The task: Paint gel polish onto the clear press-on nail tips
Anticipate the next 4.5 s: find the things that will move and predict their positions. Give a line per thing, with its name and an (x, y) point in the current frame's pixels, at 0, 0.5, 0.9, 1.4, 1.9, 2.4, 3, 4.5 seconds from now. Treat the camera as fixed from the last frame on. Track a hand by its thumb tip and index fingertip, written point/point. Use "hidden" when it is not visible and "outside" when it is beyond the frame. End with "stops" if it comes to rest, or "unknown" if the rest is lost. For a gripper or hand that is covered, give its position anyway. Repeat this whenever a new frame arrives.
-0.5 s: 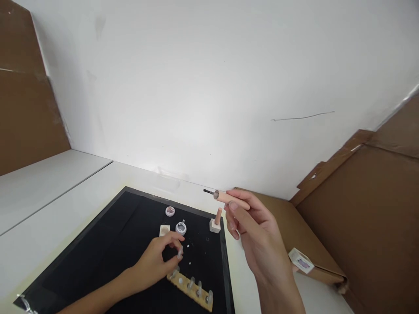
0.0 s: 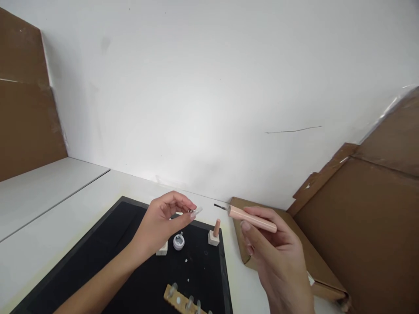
pink-handled polish brush cap: (249, 218) (239, 223) (224, 223) (224, 231) (236, 228) (224, 236) (228, 243) (232, 244)
clear nail tip on metal holder: (196, 211) (196, 217) (195, 217) (194, 216) (194, 218) (195, 224) (198, 226) (197, 222)
left hand: (195, 212)/(193, 207) (193, 220)/(195, 222) (194, 219)/(196, 221) (188, 217)/(195, 221) (188, 219)/(193, 222) (190, 227)/(191, 227) (189, 227)/(196, 231) (188, 222)/(195, 227)
right hand: (241, 217)/(242, 211) (232, 216)/(230, 217) (216, 218)/(216, 218) (216, 227)/(216, 225) (231, 229)/(228, 223) (216, 233)/(212, 231) (224, 237)/(216, 243) (226, 238)/(219, 241)

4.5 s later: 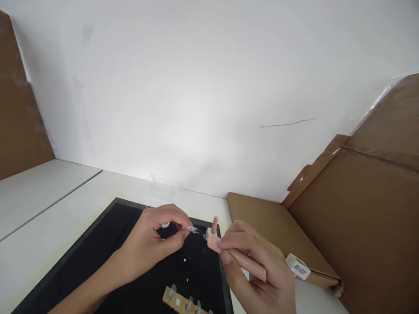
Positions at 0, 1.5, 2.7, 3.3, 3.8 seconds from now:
pink-handled polish brush cap: (233, 254) (243, 241) (246, 244) (235, 251) (242, 243)
clear nail tip on metal holder: (194, 229) (199, 238) (200, 242) stops
left hand: (184, 227)/(192, 233) (188, 233)/(196, 242) (188, 234)/(199, 247) stops
right hand: (227, 246)/(218, 252) (236, 224)/(231, 240) (237, 227)/(233, 241) (226, 233)/(225, 248) (236, 229)/(229, 239)

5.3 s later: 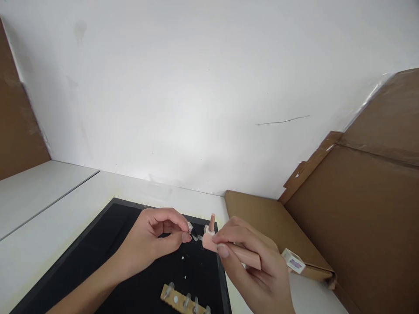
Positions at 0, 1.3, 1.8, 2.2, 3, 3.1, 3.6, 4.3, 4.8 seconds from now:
pink-handled polish brush cap: (228, 249) (232, 243) (225, 242) (224, 238) (222, 244) (222, 244) (220, 245) (224, 240) (223, 239)
clear nail tip on metal holder: (192, 233) (192, 223) (189, 221) (191, 224) (191, 223) (190, 223) (190, 223) (189, 228) (190, 229)
left hand: (184, 234)/(188, 234) (188, 230)/(185, 228) (186, 231)/(182, 226) (187, 233)/(183, 230) (186, 238)/(182, 232) (186, 238)/(181, 232) (185, 237)/(185, 233) (185, 232)/(185, 230) (181, 231)/(189, 235)
right hand: (220, 237)/(215, 246) (222, 235)/(218, 237) (215, 235)/(207, 228) (213, 235)/(205, 227) (212, 237)/(206, 233) (213, 237)/(206, 234) (212, 239)/(201, 235) (223, 219)/(213, 233) (220, 218)/(212, 236)

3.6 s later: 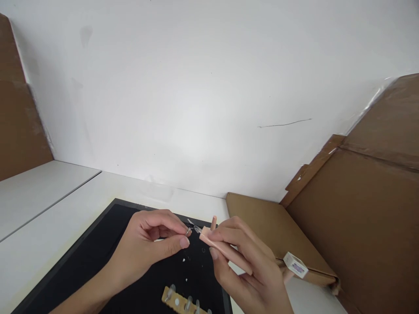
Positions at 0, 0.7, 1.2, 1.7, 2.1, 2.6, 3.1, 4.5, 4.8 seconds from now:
pink-handled polish brush cap: (223, 249) (227, 243) (226, 242) (234, 238) (238, 236) (229, 246) (229, 252) (230, 246) (240, 252)
clear nail tip on metal holder: (193, 225) (192, 230) (193, 231) (192, 233) (190, 228) (193, 230) (192, 225) (196, 234) (198, 235)
left hand: (188, 240)/(188, 235) (187, 235)/(188, 232) (183, 233)/(192, 238) (182, 236)/(189, 239) (186, 234)/(185, 232) (191, 233)/(189, 232) (191, 230)/(187, 229) (194, 238)/(191, 236) (195, 237)/(192, 235)
right hand: (215, 242)/(205, 238) (226, 222)/(216, 236) (223, 221)/(215, 239) (242, 219)/(225, 227) (225, 228)/(219, 222) (216, 236)/(211, 242) (218, 239)/(214, 247) (220, 238)/(215, 237) (226, 242)/(221, 244)

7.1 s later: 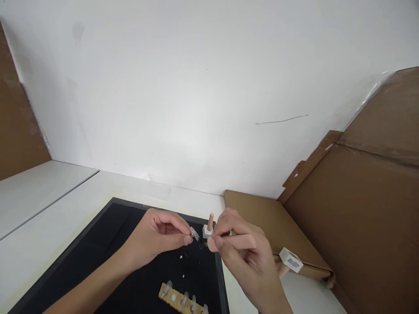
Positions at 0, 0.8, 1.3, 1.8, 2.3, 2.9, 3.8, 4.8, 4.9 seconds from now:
pink-handled polish brush cap: (230, 242) (254, 239) (258, 241) (254, 238) (252, 234) (246, 232) (243, 232) stops
clear nail tip on metal holder: (194, 234) (192, 242) (156, 286) outside outside (174, 301) (174, 297) stops
square white gel polish bottle: (157, 249) (157, 249) (157, 249) (157, 249) (157, 249) (157, 249) (157, 249) (163, 218) (171, 204)
left hand: (193, 238)/(189, 237) (193, 251)/(193, 249) (159, 299)/(156, 297) outside outside (180, 302)/(177, 303) (180, 296)/(176, 296) (165, 216)/(166, 215) (170, 199)/(174, 202)
right hand: (218, 232)/(219, 254) (242, 228)/(243, 247) (246, 230)/(244, 246) (243, 227)/(243, 243) (238, 225)/(239, 239) (235, 224)/(236, 234) (232, 223)/(231, 238) stops

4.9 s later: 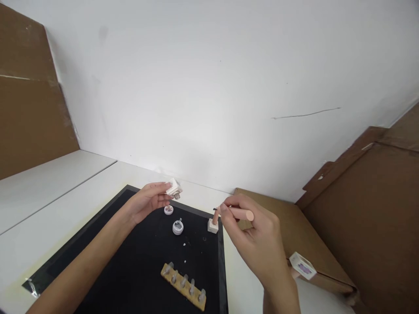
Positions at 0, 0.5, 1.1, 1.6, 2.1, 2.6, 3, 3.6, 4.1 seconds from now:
pink-handled polish brush cap: (234, 213) (228, 214) (197, 207) (192, 209) (190, 210) (182, 208) (192, 205) (194, 203) (207, 203)
square white gel polish bottle: (174, 189) (176, 178) (166, 169) (162, 169) (165, 169) (162, 173) (160, 173) (161, 175) (157, 170)
left hand: (172, 183)/(177, 188) (174, 172)/(182, 179) (165, 167)/(171, 169) (163, 165)/(168, 167) (166, 167)/(171, 169) (168, 176)/(172, 175) (168, 181)/(171, 175) (169, 180)/(170, 176) (160, 169)/(169, 168)
right hand: (226, 204)/(224, 221) (216, 205)/(210, 206) (193, 208)/(180, 194) (191, 212)/(175, 193) (190, 213)/(171, 198) (183, 210)/(169, 191) (190, 206)/(179, 190) (192, 200)/(180, 192) (213, 193)/(195, 191)

